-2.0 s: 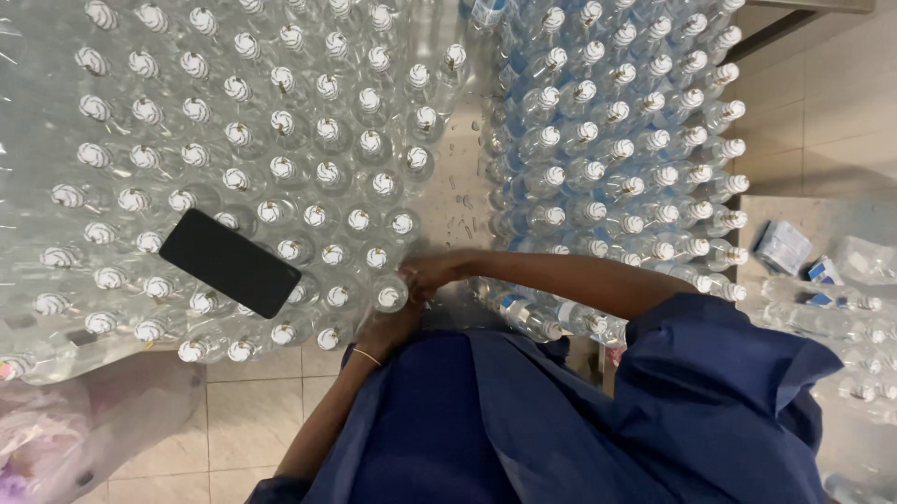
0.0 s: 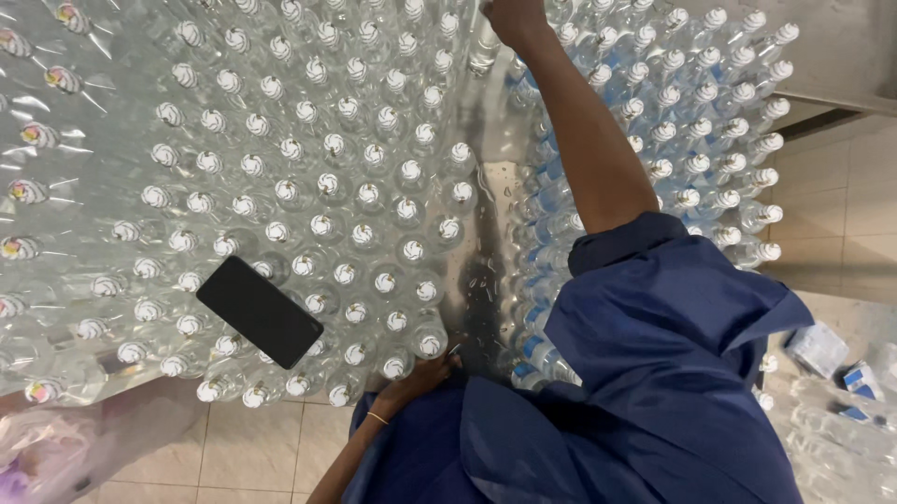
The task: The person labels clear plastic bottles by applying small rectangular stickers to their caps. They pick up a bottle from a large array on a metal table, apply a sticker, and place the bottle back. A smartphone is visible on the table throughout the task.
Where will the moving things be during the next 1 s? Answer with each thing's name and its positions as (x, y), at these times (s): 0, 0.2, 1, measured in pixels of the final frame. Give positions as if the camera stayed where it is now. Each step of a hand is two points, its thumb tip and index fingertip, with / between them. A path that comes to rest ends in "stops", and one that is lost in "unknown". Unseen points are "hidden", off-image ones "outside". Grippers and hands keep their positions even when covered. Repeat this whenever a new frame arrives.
clear plastic bottle: hidden (486, 56) (432, 370)
left hand: (459, 360)/(466, 340) (456, 364)/(469, 345) (447, 405)/(436, 385)

